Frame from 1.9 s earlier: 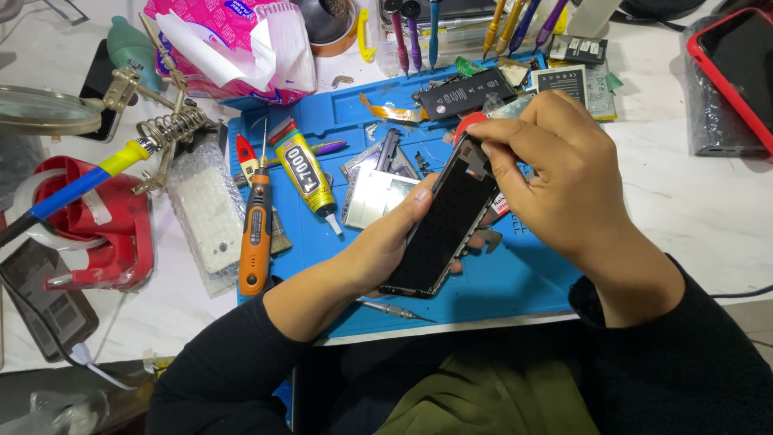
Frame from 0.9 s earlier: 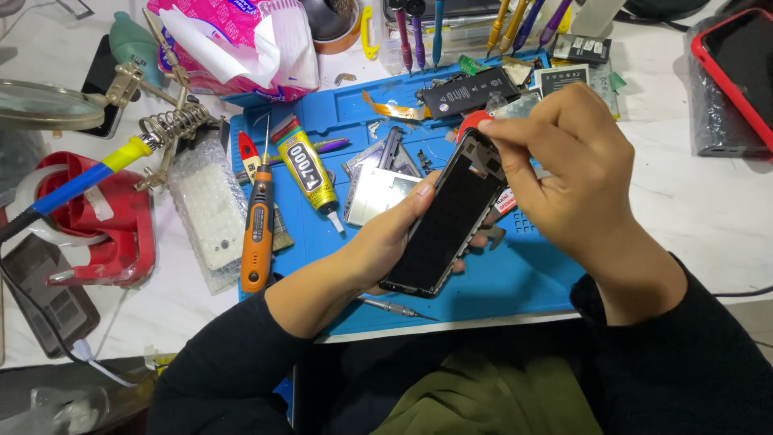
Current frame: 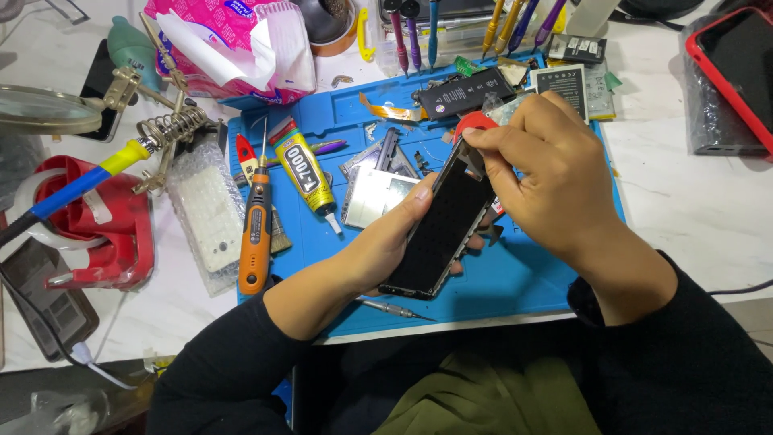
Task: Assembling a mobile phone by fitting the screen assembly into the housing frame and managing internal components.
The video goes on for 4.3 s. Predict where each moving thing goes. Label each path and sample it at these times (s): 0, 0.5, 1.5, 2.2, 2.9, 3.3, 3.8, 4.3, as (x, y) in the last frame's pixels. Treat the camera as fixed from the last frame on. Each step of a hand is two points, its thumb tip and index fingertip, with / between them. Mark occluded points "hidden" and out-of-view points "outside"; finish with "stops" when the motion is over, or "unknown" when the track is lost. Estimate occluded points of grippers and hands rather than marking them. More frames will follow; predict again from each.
left hand: (429, 193)/(472, 177) (426, 191)/(469, 176) (423, 187)/(469, 176) (427, 191)/(469, 171) (429, 187)/(491, 204) (427, 187)/(489, 190) (426, 187)/(484, 187) (420, 181)/(485, 185)
right hand: (481, 134)/(473, 137) (495, 127)/(478, 129) (492, 123)/(475, 121) (486, 131)/(467, 120) (472, 138)/(471, 140) (499, 123)/(481, 121) (479, 138)/(471, 137) (505, 118)/(491, 119)

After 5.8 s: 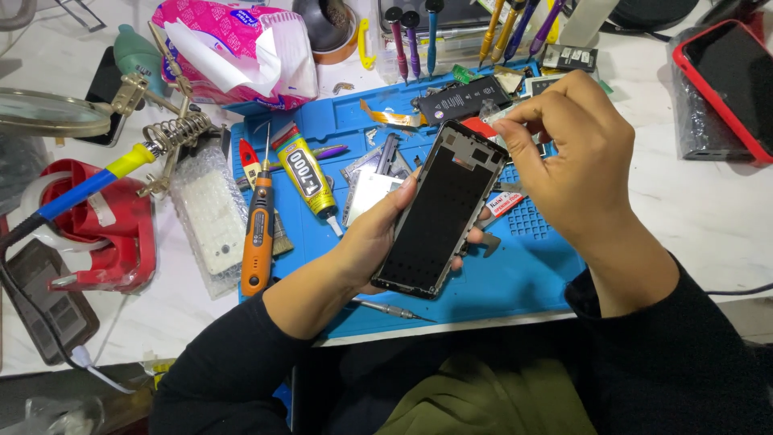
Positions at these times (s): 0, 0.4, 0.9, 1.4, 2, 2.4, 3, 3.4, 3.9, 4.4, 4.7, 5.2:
black phone housing frame: (440, 210) (433, 204) (427, 192) (431, 197) (430, 197) (431, 199) (431, 199) (431, 198) (430, 199) (433, 199) (433, 202) (428, 197)
left hand: (412, 179)/(478, 185) (404, 171)/(478, 179) (397, 170)/(446, 147) (401, 182)/(453, 154) (401, 183)/(453, 157) (406, 187)/(454, 161) (405, 182)/(461, 160) (406, 183)/(457, 160) (403, 177)/(462, 165) (413, 185)/(458, 171) (415, 187)/(457, 171) (403, 180)/(460, 163)
right hand: (504, 113)/(513, 122) (519, 111)/(503, 70) (494, 129)/(479, 93) (497, 134)/(479, 113) (499, 136)/(478, 116) (495, 136)/(471, 121) (494, 139)/(476, 129) (495, 137)/(477, 128) (492, 138)/(480, 133) (493, 145)/(482, 138) stops

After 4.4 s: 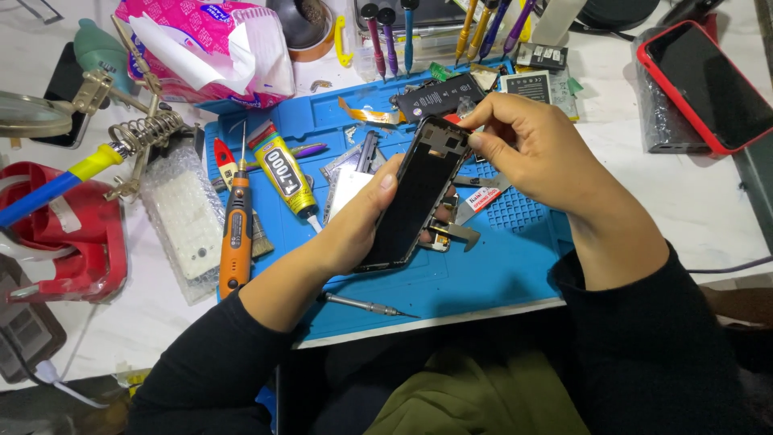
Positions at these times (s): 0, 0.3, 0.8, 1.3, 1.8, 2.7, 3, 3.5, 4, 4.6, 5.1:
black phone housing frame: (414, 193) (414, 196) (409, 192) (412, 194) (412, 197) (402, 185) (403, 187) (401, 191) (397, 183) (400, 186) (404, 187)
left hand: (393, 180)/(438, 165) (395, 181)/(437, 165) (383, 174)/(440, 157) (390, 180)/(436, 165) (389, 181)/(435, 167) (371, 157)/(434, 153) (372, 158)/(435, 152) (375, 158)/(436, 155) (364, 153)/(433, 160) (373, 164)/(423, 146) (378, 159)/(431, 161)
right hand: (472, 139)/(461, 133) (468, 142)/(462, 139) (468, 143)/(461, 133) (471, 141)/(465, 136) (466, 141)/(460, 139) (467, 123)/(455, 108) (466, 123)/(453, 105) (466, 124)/(446, 120) (471, 122)/(450, 113) (470, 127)/(448, 108) (482, 112)/(460, 114)

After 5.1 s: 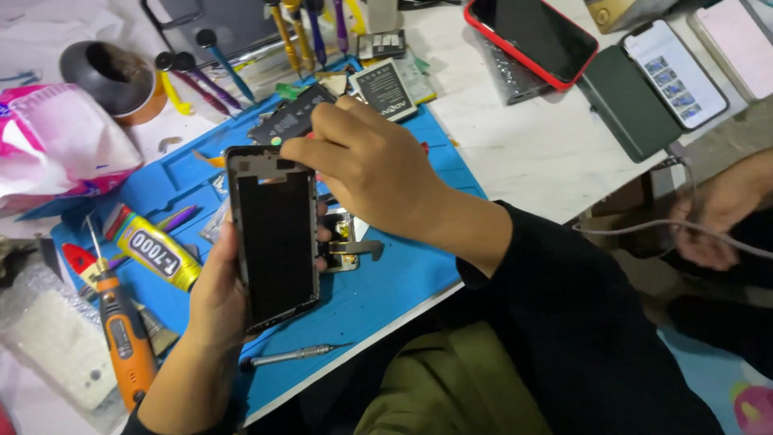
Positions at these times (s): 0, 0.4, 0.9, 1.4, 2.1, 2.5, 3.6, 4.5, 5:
black phone housing frame: (274, 236) (277, 238) (273, 240) (274, 231) (260, 224) (253, 226) (246, 218) stops
left hand: (227, 222)/(298, 197) (231, 225)/(291, 195) (230, 226)/(289, 193) (222, 220)/(292, 189) (206, 211)/(269, 177) (203, 211)/(256, 176) (201, 205)/(248, 170) (191, 211)/(240, 172) (193, 213)/(239, 175)
right hand: (320, 138)/(291, 150) (334, 148)/(292, 156) (329, 151)/(289, 156) (321, 142)/(286, 152) (320, 141)/(293, 127) (319, 150)/(274, 149) (289, 186)/(275, 176) (365, 71)/(354, 24) (332, 91)/(307, 62)

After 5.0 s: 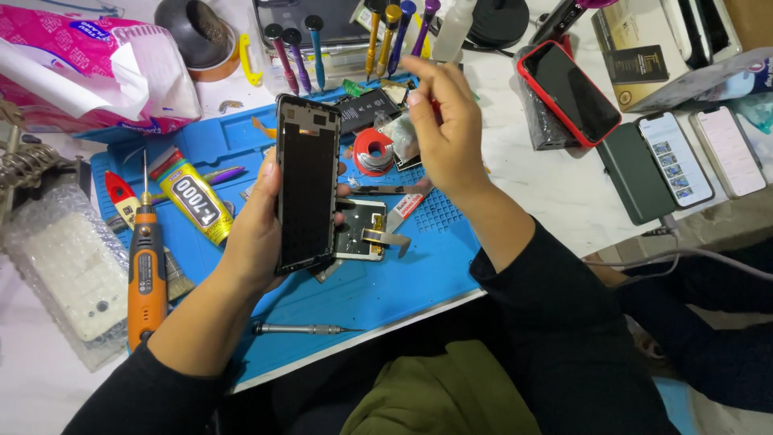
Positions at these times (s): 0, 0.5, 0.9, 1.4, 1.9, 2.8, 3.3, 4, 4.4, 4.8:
red precision screwdriver: hidden hidden hidden hidden hidden (470, 268) (443, 249) (440, 256) (439, 256) (405, 249)
left hand: (276, 165)/(311, 144) (270, 172)/(327, 147) (287, 181)/(327, 146) (281, 171)/(316, 141) (279, 171)/(319, 141) (265, 165)/(301, 134) (272, 162)/(306, 135) stops
right hand: (417, 91)/(403, 61) (366, 151)/(358, 149) (359, 154)/(358, 156) (385, 137)/(366, 124) (374, 147)/(357, 132) (448, 253)/(458, 246) (420, 276)/(527, 337) (423, 283)/(442, 295) (410, 291)/(408, 287) (360, 303)/(355, 300)

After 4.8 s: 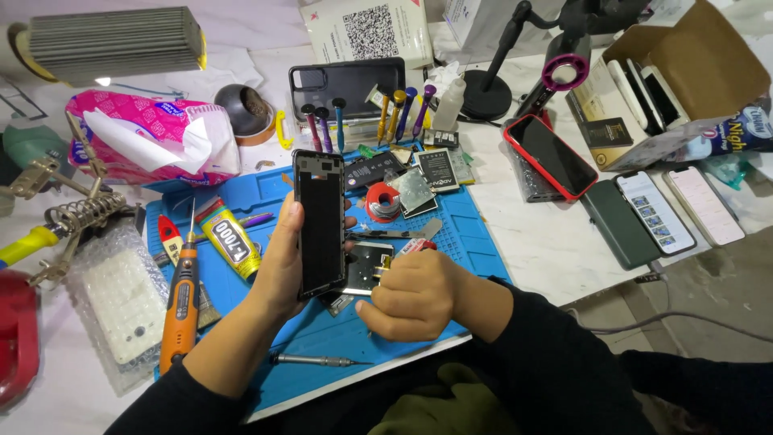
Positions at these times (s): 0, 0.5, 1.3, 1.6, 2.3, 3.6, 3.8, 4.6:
black phone housing frame: (320, 222) (318, 221) (325, 221) (331, 224) (339, 223) (346, 229) (345, 230) (346, 236)
red precision screwdriver: (403, 268) (403, 255) (402, 239) (402, 226) (410, 222) (422, 227) (423, 224) (426, 231)
left hand: (297, 203)/(325, 187) (293, 205)/(324, 186) (295, 207)/(334, 185) (302, 210)/(340, 185) (312, 217)/(354, 193) (309, 222)/(361, 195) (311, 222)/(359, 196) (318, 233)/(365, 199)
right hand: (366, 312)/(362, 312) (369, 290)/(350, 284) (376, 202)/(367, 170) (389, 188)/(376, 174) (394, 187)/(379, 170) (406, 190)/(392, 176) stops

